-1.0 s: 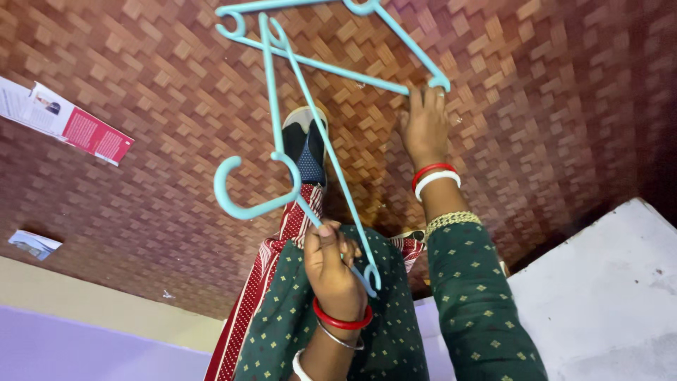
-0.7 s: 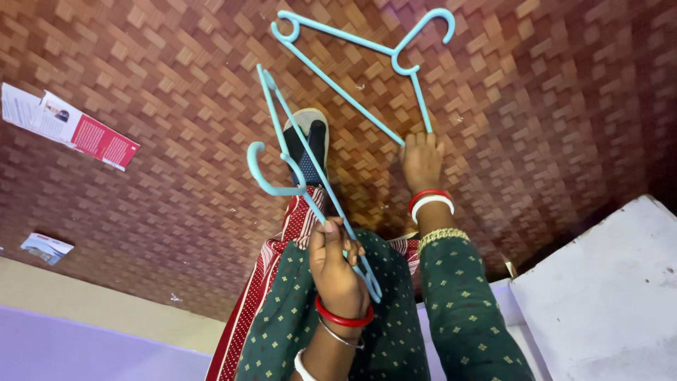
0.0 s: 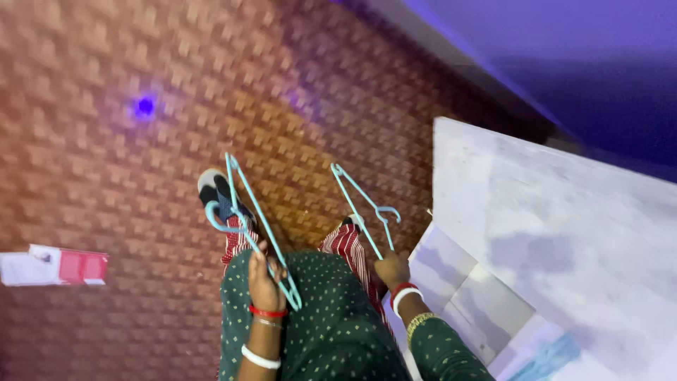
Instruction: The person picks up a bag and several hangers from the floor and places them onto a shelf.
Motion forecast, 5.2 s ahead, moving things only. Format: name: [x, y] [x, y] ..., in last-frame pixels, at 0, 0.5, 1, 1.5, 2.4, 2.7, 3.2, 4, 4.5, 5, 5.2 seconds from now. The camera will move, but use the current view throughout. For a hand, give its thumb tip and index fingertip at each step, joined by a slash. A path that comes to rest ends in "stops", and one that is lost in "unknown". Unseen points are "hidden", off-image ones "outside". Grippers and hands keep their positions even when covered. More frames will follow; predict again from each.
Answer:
light blue plastic hanger: [255, 228] [249, 289] [395, 337] outside outside outside outside outside outside outside outside
light blue plastic hanger: [365, 213] [380, 313] outside outside outside outside outside stops
left hand: [258, 252]/[267, 242] [246, 294]/[253, 282] [371, 352]/[367, 352] outside outside outside outside outside outside outside outside
right hand: [379, 260]/[383, 254] [379, 380]/[386, 364] outside outside outside outside outside outside outside outside outside

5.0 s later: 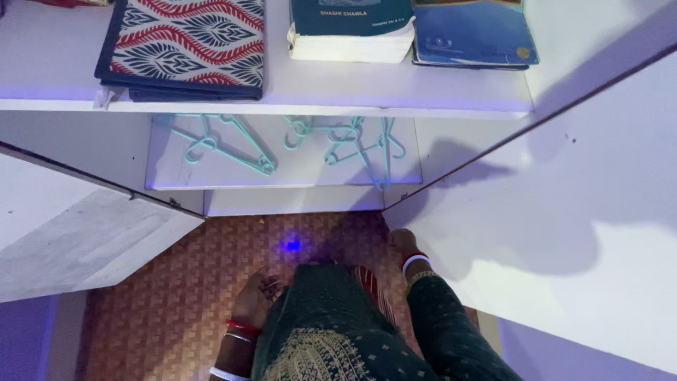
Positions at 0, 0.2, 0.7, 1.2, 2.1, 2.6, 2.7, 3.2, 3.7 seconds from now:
left hand: [259, 273]/[268, 267] [251, 306]/[262, 300] [275, 316]/[286, 311] [314, 282]/[323, 279] [314, 288]/[322, 285] [317, 282]/[324, 279] [319, 277]/[328, 276] [317, 279]/[325, 275] outside/[269, 375]
right hand: [384, 242]/[388, 241] [381, 231]/[382, 234] [380, 208]/[383, 209] [388, 186]/[389, 183] [373, 172]/[372, 167] [412, 154]/[426, 141] [405, 159]/[421, 147] [363, 256]/[360, 255] [300, 295]/[295, 294]

